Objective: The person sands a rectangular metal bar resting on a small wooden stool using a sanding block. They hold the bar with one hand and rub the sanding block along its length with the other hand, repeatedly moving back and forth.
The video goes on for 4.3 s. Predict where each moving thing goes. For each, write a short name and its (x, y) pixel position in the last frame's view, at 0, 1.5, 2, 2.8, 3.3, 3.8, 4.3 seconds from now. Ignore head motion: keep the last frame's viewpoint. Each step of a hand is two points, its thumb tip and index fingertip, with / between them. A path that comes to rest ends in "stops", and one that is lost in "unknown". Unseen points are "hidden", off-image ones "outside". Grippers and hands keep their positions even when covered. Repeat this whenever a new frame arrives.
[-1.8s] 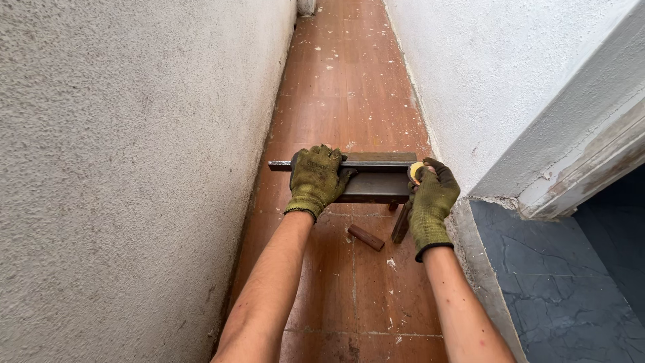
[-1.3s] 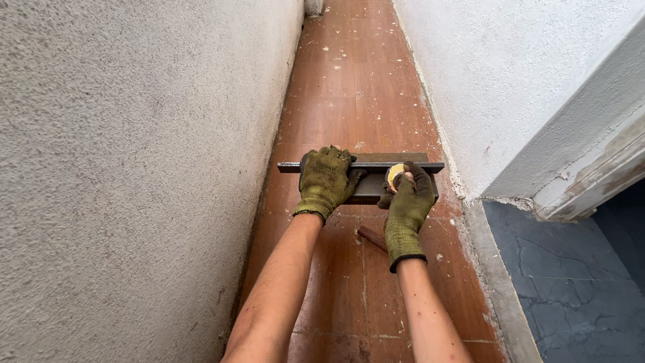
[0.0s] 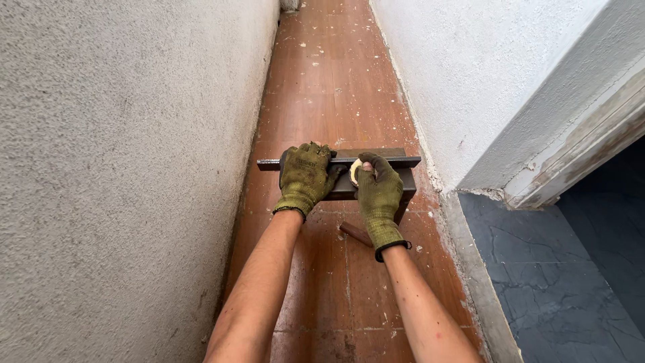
round yellow sanding pad: (358, 172) (283, 153) (297, 159) (275, 164) (277, 156) (279, 155) (285, 158)
left hand: (344, 171)/(331, 157) (281, 172)/(283, 150) (291, 187)/(298, 159) (272, 179)/(281, 159) (281, 171)/(285, 151) (278, 165)/(290, 149) (283, 170)/(291, 150)
right hand: (370, 160)/(370, 153) (349, 163)/(372, 156) stops

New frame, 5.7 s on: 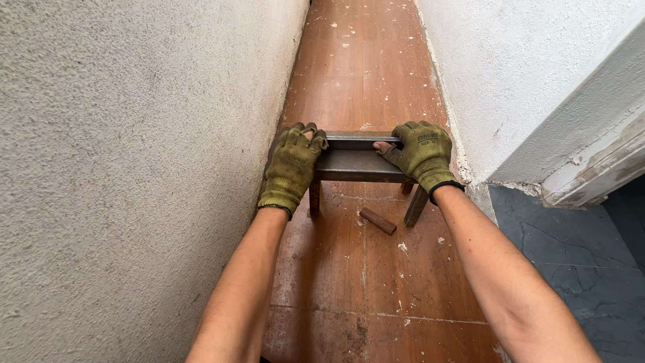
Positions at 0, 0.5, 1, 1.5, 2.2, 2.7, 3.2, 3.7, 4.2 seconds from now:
round yellow sanding pad: (310, 137) (310, 137) (307, 137) (303, 137) (311, 142) (307, 133) (305, 133) (330, 137) (302, 148)
left hand: (306, 149)/(318, 133) (308, 152)/(319, 131) (306, 151)/(316, 132) (299, 152)/(310, 129) (301, 154)/(318, 131) (309, 143)/(309, 128) (304, 153)/(313, 133) (329, 145)/(328, 136) (308, 159)/(312, 147)

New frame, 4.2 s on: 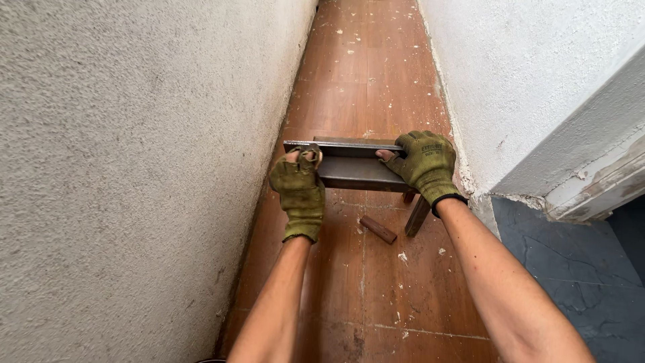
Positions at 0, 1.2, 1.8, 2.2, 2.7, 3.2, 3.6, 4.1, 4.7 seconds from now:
round yellow sanding pad: (304, 155) (371, 148) (378, 147) (351, 143) (316, 141) (311, 135) (317, 141) (324, 142) (306, 145)
left hand: (311, 167)/(315, 155) (376, 160)/(383, 151) (376, 159)/(385, 145) (350, 153)/(361, 138) (318, 157)/(324, 131) (309, 155)/(320, 134) (322, 140)/(322, 133) (317, 155)/(329, 139) (312, 162)/(319, 145)

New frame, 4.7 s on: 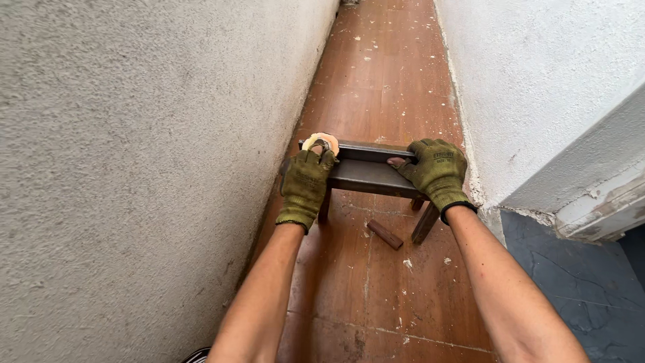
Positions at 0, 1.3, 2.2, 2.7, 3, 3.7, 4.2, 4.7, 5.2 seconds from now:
round yellow sanding pad: (321, 146) (313, 148) (365, 143) (315, 141) (343, 145) (351, 150) (324, 144) (316, 147) (326, 146)
left hand: (324, 163)/(333, 147) (310, 165)/(325, 142) (359, 161)/(376, 145) (311, 158)/(329, 133) (344, 167)/(357, 147) (362, 163)/(366, 143) (326, 169)/(336, 140) (315, 177)/(322, 156) (322, 177)/(335, 148)

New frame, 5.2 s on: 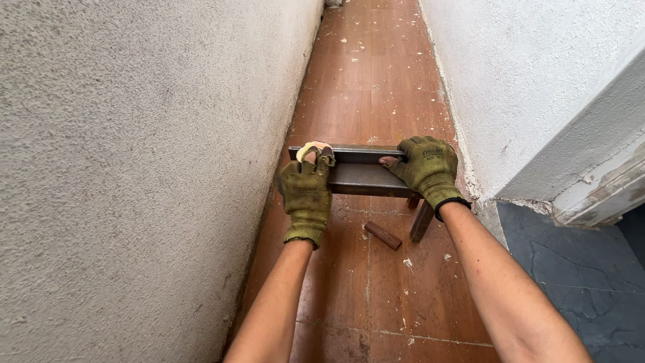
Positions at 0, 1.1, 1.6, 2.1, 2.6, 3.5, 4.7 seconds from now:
round yellow sanding pad: (314, 152) (348, 154) (382, 153) (316, 150) (292, 150) (342, 150) (319, 155)
left hand: (313, 183)/(324, 153) (348, 169)/(364, 151) (386, 174)/(395, 155) (324, 165)/(331, 143) (290, 167)/(302, 146) (349, 157)/(353, 148) (324, 174)/(330, 150)
right hand: (380, 163)/(402, 155) (380, 166)/(401, 157) (394, 167)/(402, 156) (380, 165)/(403, 157) stops

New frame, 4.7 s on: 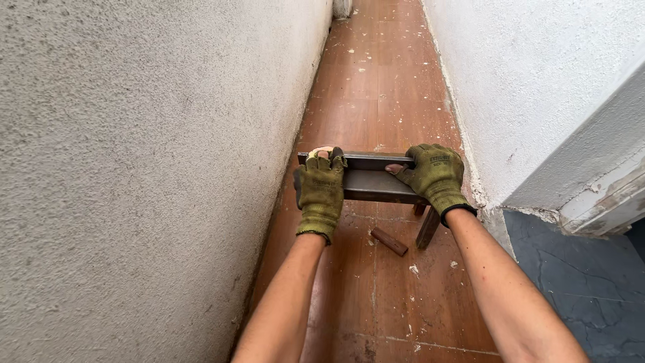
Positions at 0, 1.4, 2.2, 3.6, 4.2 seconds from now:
round yellow sanding pad: (324, 155) (313, 144) (326, 147) (285, 165) (318, 136)
left hand: (329, 174)/(336, 151) (313, 167)/(323, 150) (327, 160)/(338, 143) (295, 170)/(298, 160) (316, 138)/(319, 130)

